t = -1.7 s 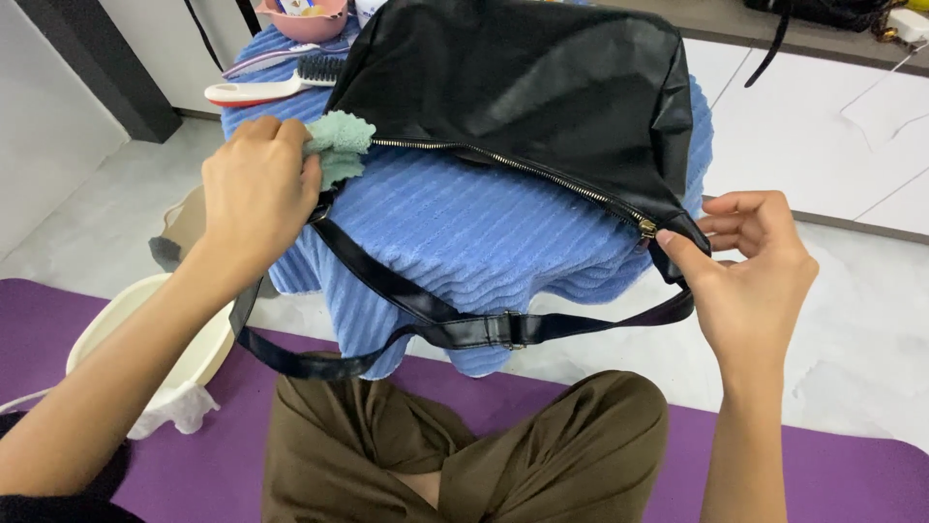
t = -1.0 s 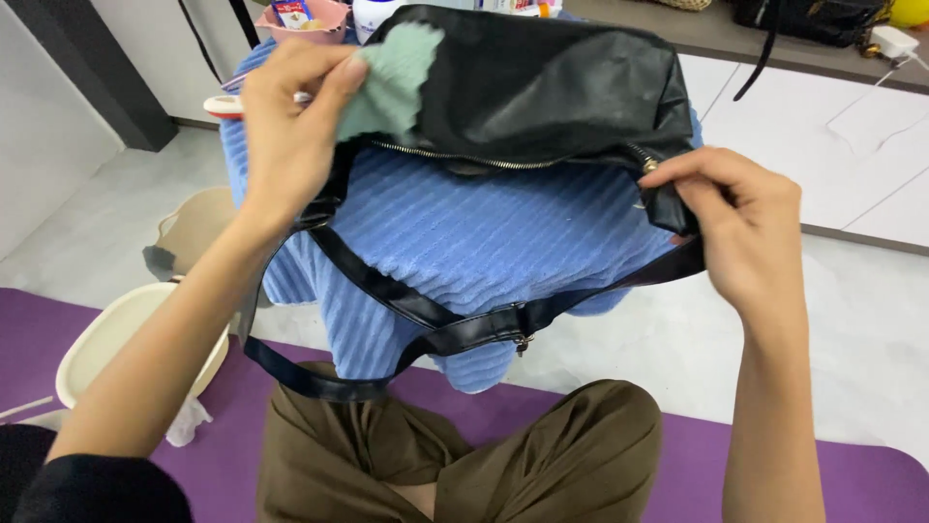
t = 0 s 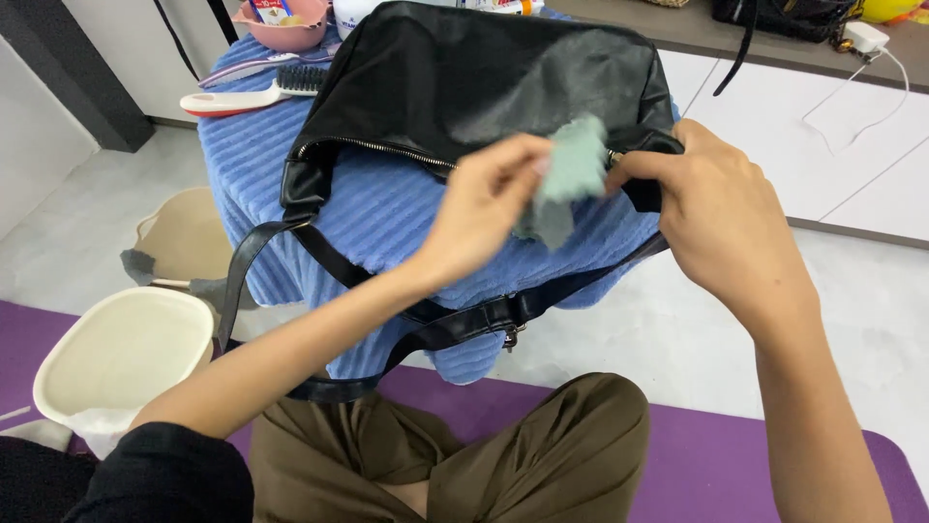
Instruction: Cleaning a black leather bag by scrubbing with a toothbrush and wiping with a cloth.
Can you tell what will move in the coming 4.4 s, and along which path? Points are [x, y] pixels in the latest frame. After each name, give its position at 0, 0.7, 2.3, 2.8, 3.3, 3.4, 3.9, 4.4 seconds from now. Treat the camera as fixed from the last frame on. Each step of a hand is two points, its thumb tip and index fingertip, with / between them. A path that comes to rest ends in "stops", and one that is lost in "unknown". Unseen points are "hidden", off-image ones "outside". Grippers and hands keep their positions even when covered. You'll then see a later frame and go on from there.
black leather shoulder bag: [493, 94] [483, 96] [525, 97] [648, 99] [584, 109] [576, 121] [522, 134] [523, 132]
green and grey cloth: [566, 174] [594, 164] [344, 130] [479, 46] [415, 100] [422, 125] [419, 226] [393, 215]
left hand: [543, 170]/[567, 160] [583, 177]/[602, 146] [290, 138]/[310, 122] [445, 86]/[470, 45] [433, 126]/[438, 146] [435, 150]/[446, 155] [431, 181]/[447, 180] [405, 185]/[414, 191]
right hand: [669, 188]/[615, 185] [663, 153]/[645, 160] [804, 80]/[840, 31] unknown

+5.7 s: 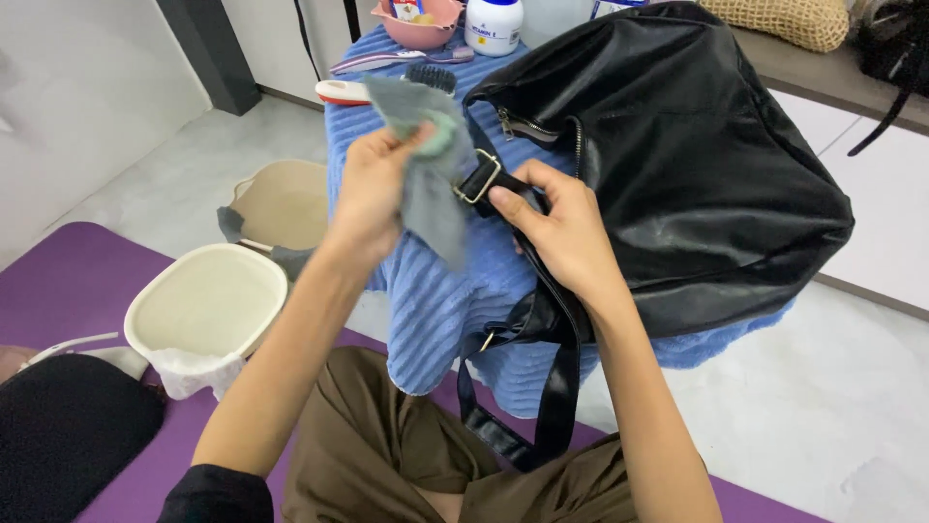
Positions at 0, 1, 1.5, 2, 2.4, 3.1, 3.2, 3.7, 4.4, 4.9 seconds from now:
green and grey cloth: [431, 160] [452, 158] [486, 183] [429, 152] [493, 166] [480, 197] [477, 194] [442, 202] [439, 199] [508, 241]
left hand: [424, 124]/[435, 135] [439, 142]/[455, 149] [499, 181]/[494, 169] [441, 131]/[462, 133] [517, 197]/[518, 150] [483, 227]/[492, 188] [478, 223]/[494, 184] [446, 205]/[484, 183] [461, 207]/[480, 166] [507, 200]/[534, 146]
right hand: [491, 191]/[499, 205] [496, 199]/[493, 187] [495, 203]/[490, 194] [519, 199]/[525, 171] [513, 205]/[516, 174] [502, 229]/[520, 213] [499, 227]/[520, 218] [501, 224]/[517, 209] [502, 216]/[505, 197] [514, 220]/[506, 200]

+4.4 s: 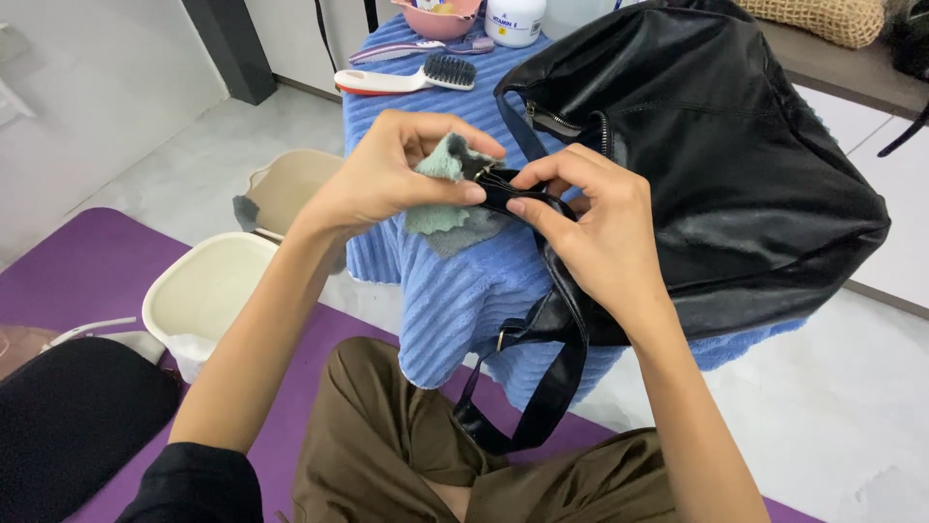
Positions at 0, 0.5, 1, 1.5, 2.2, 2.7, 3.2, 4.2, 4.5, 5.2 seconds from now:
green and grey cloth: [451, 192] [521, 235] [538, 184] [565, 178] [519, 187] [496, 181] [579, 195] [587, 169] [594, 173] [588, 147]
left hand: [473, 200]/[494, 158] [521, 194]/[551, 138] [541, 162]/[555, 133] [570, 162]/[591, 131] [515, 112]/[542, 140] [486, 104]/[526, 83] [577, 175]/[565, 72] [585, 176]/[583, 141] [590, 170]/[564, 158] [578, 141]/[565, 171]
right hand: [516, 210]/[519, 191] [528, 214]/[520, 194] [545, 195]/[536, 183] [555, 194]/[550, 180] [540, 190]/[526, 172] [551, 188]/[552, 173] [564, 206]/[555, 204] [580, 204]/[574, 184] [584, 197]/[576, 166] [579, 182]/[572, 166]

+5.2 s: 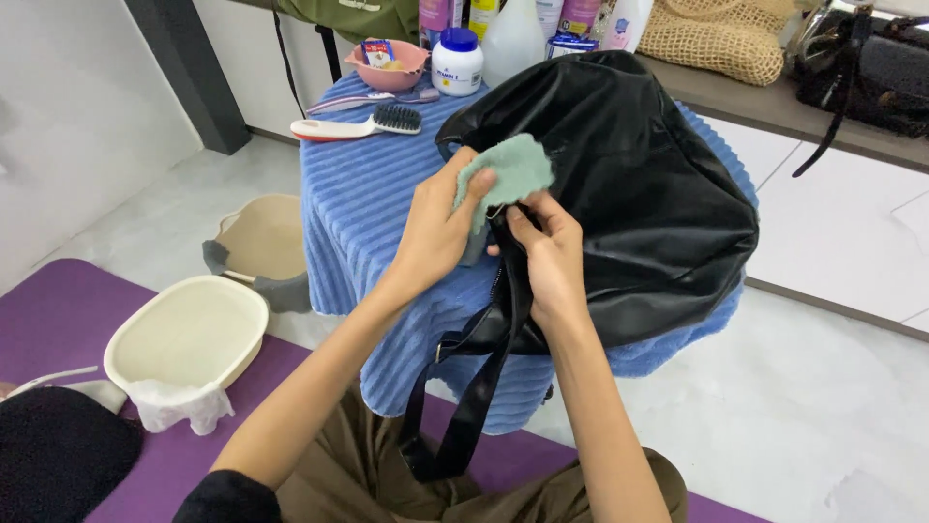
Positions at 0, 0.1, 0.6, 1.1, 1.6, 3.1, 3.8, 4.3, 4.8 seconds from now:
black leather shoulder bag: [613, 200] [617, 201] [618, 199] [607, 202] [609, 196] [598, 184] [625, 207] [595, 196] [593, 196]
green and grey cloth: [505, 177] [507, 183] [511, 159] [426, 186] [473, 384] [296, 154] [550, 170] [610, 167] [615, 158]
left hand: [494, 173]/[491, 198] [496, 179]/[494, 192] [525, 185]/[509, 166] [390, 180]/[424, 186] [455, 326]/[466, 317] [317, 176]/[328, 160] [593, 140]/[558, 122] [593, 149]/[599, 184] [541, 184]/[596, 143]
right hand: [511, 208]/[504, 194] [516, 211]/[508, 190] [517, 205]/[516, 190] [546, 193]/[545, 179] [541, 78]/[525, 74] [583, 197]/[630, 154] [550, 247]/[574, 221] [559, 238]/[610, 191] [560, 225]/[604, 172]

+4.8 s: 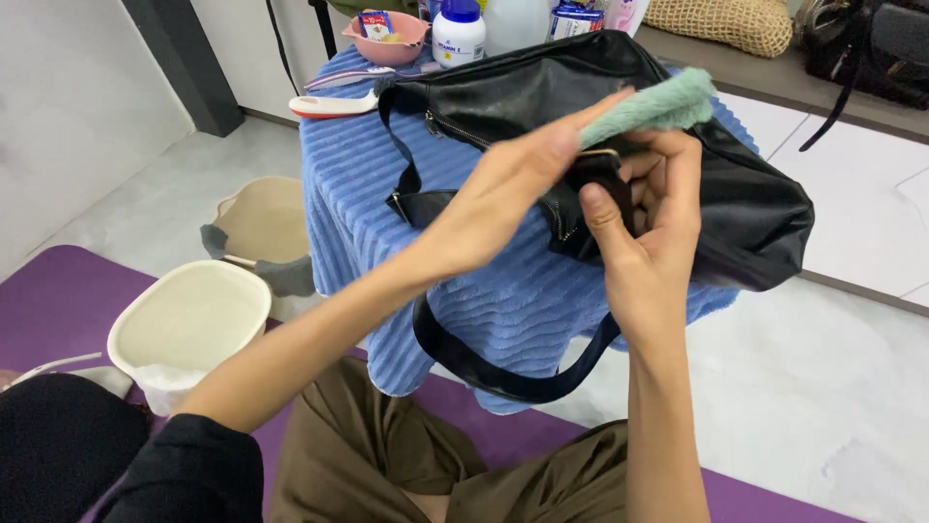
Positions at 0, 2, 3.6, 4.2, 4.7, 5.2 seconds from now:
black leather shoulder bag: [617, 160] [645, 144] [645, 144] [655, 140] [650, 143] [644, 146]
green and grey cloth: [646, 113] [609, 140] [608, 123] [611, 77] [611, 107] [596, 100]
left hand: [566, 143]/[624, 100] [580, 129]/[597, 130] [600, 98]/[599, 120] [600, 60]/[622, 57] [606, 80]/[585, 110] [591, 72]/[566, 116]
right hand: [581, 191]/[630, 133] [499, 316]/[561, 232] unknown

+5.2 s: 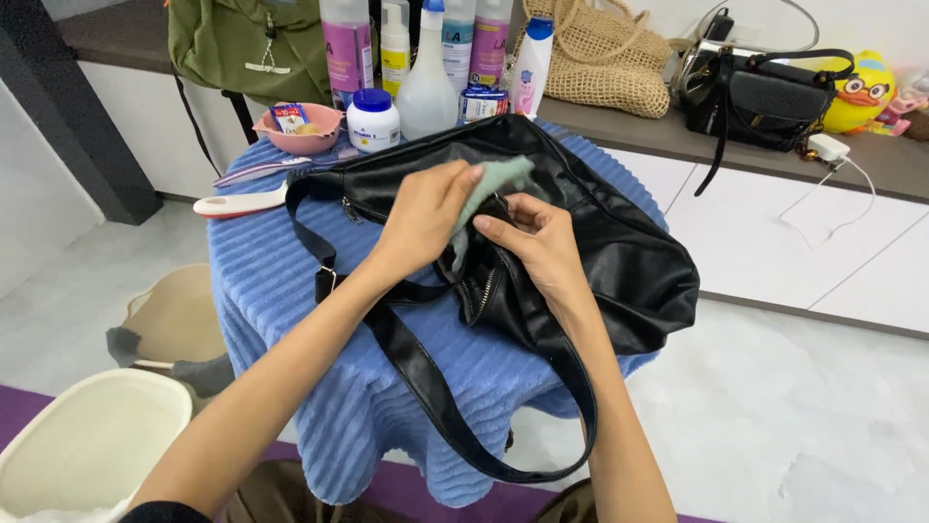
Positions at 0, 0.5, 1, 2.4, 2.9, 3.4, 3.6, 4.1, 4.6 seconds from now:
black leather shoulder bag: [533, 235] [530, 233] [529, 234] [532, 232] [536, 232] [533, 231] [533, 235] [555, 234] [555, 234]
green and grey cloth: [488, 192] [489, 206] [492, 202] [498, 217] [489, 220] [467, 209] [313, 131] [288, 140] [387, 154]
left hand: [478, 169]/[464, 206] [487, 189]/[473, 203] [497, 208]/[495, 198] [497, 218]/[509, 204] [492, 206]/[501, 190] [456, 174]/[444, 200] [291, 103]/[333, 117] [282, 132]/[286, 119] [385, 168]/[366, 165]
right hand: [470, 216]/[489, 220] [469, 230]/[481, 223] [503, 204]/[512, 204] [508, 234]/[511, 224] [516, 232]/[511, 215] [482, 220]/[494, 215] [507, 214]/[525, 169] [383, 183]/[387, 178] [401, 169]/[396, 165]

